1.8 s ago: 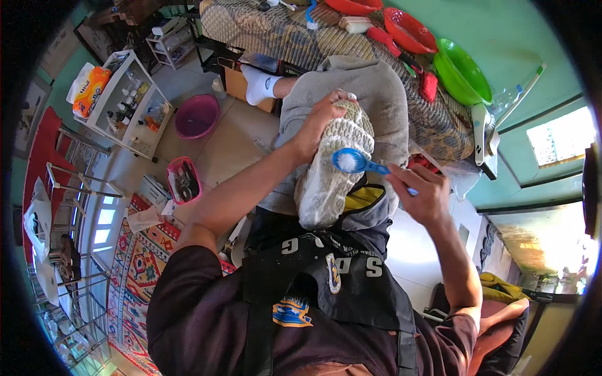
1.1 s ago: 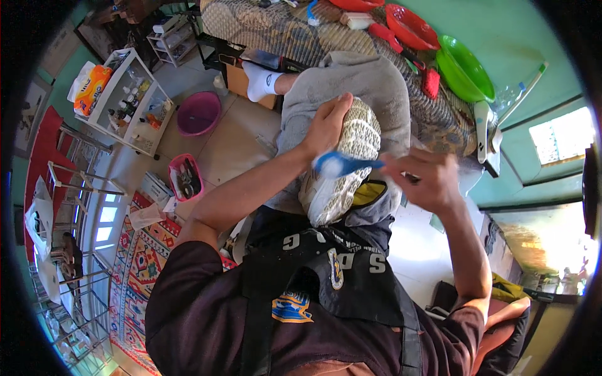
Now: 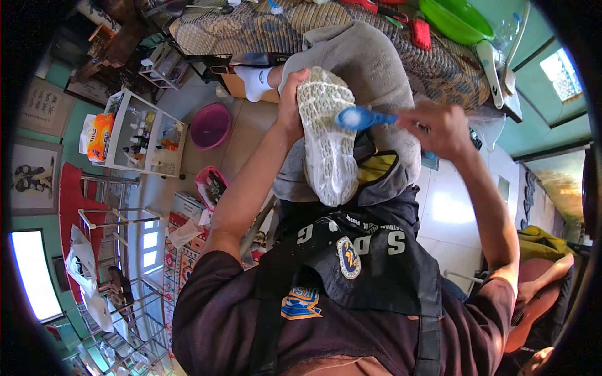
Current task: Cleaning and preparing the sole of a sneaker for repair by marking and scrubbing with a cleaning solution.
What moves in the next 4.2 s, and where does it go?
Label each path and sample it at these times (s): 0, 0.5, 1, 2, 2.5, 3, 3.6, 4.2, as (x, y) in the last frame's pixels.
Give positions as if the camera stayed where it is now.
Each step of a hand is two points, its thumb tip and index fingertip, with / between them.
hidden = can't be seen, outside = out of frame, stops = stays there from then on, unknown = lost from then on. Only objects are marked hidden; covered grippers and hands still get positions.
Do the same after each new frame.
white-soled sneaker: (328, 135) (330, 138) (324, 137) (298, 108) (309, 111) (320, 113) (326, 108) (332, 105)
blue scrub brush: (378, 118) (346, 143) (340, 165) (368, 133) (352, 123) (342, 83) (349, 75) (347, 49)
left hand: (302, 69)/(334, 77) (305, 69)/(337, 79) (290, 69)/(321, 71) (253, 86)/(261, 59) (261, 97)/(268, 65) (266, 85)/(287, 66) (278, 75)/(299, 60) (296, 81)/(312, 62)
right hand: (397, 140)/(397, 133) (384, 128)/(381, 125) (366, 148)/(373, 138) (372, 157)/(381, 160) (369, 142)/(358, 118) (358, 117)/(336, 90) (367, 112)/(343, 89) (377, 70)/(360, 50)

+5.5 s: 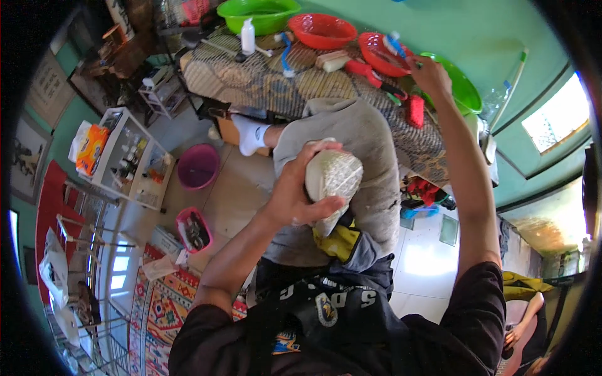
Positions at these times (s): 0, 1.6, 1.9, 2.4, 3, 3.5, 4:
white-soled sneaker: (334, 186) (329, 195) (326, 185) (320, 182) (306, 171) (304, 172) (310, 175)
blue scrub brush: (403, 53) (359, 183) (350, 174) (345, 170) (359, 169) (338, 164) (315, 179)
left hand: (341, 202)/(334, 142) (322, 168)/(326, 137) (301, 149)/(317, 129) (286, 132)/(306, 127) (261, 126)/(281, 119) (264, 127)/(282, 120) (270, 134)/(286, 123)
right hand: (409, 61)/(412, 56) (370, 189)/(376, 179) (365, 182)/(370, 176) (362, 173)/(369, 169) (368, 171)/(371, 174) (353, 193)/(341, 166) (347, 201)/(331, 184)

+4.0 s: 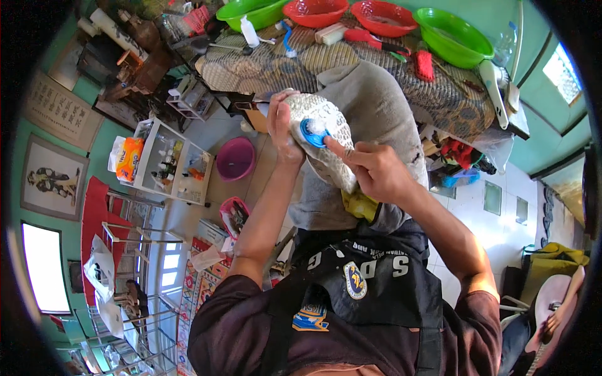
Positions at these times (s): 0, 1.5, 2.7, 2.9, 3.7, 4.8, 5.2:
white-soled sneaker: (323, 139) (313, 136) (325, 141) (326, 140) (326, 140) (336, 171) (345, 193)
blue scrub brush: (325, 140) (326, 146) (335, 117) (340, 111) (335, 105) (389, 127) (401, 165)
left hand: (277, 107)/(292, 96) (264, 101)/(280, 92) (281, 107)/(295, 96) (280, 107)/(299, 98) (281, 104)/(299, 94) (293, 109)/(332, 102) (313, 131)/(348, 126)
right hand: (362, 158)/(340, 143) (361, 161)/(339, 139) (365, 149)/(353, 145) (366, 143)/(342, 125) (363, 143)/(347, 114) (391, 129)/(407, 119) (392, 198)/(416, 177)

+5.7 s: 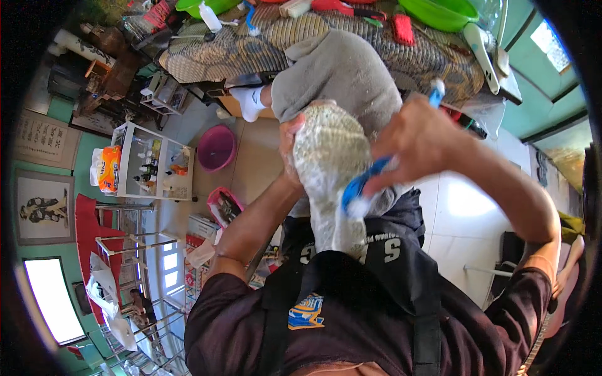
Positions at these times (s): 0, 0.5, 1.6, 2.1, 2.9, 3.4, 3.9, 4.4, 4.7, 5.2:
white-soled sneaker: (333, 174) (334, 176) (341, 176) (348, 178) (343, 177) (348, 182) (345, 175) stops
blue scrub brush: (378, 168) (415, 61) (390, 98) (367, 86) (359, 188) (367, 107) (382, 202) (389, 214) (382, 210) (365, 198)
left hand: (290, 116)/(329, 104) (287, 115)/(330, 101) (289, 106)/(337, 103) (301, 104)/(346, 105) (307, 102)/(350, 108) (308, 104)/(351, 109) (305, 98)/(349, 106) (301, 100)/(343, 105) stops
right hand: (383, 159)/(402, 136) (407, 71)/(423, 62) (385, 109)/(416, 101) (362, 102)/(400, 97) (355, 200)/(391, 164) (364, 135)/(395, 116) (380, 202)/(408, 174) (395, 209)/(419, 189) (388, 206)/(414, 188) (364, 193)/(389, 162)

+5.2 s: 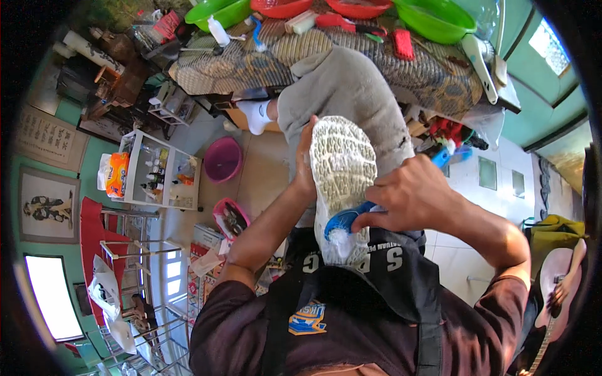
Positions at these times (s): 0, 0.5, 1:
blue scrub brush: (365, 209) (361, 173) (371, 105)
left hand: (304, 117)/(343, 122) (306, 115)/(351, 121) (292, 121)/(340, 128)
right hand: (363, 203)/(388, 174) (370, 162)/(398, 140) (374, 111)/(391, 99)

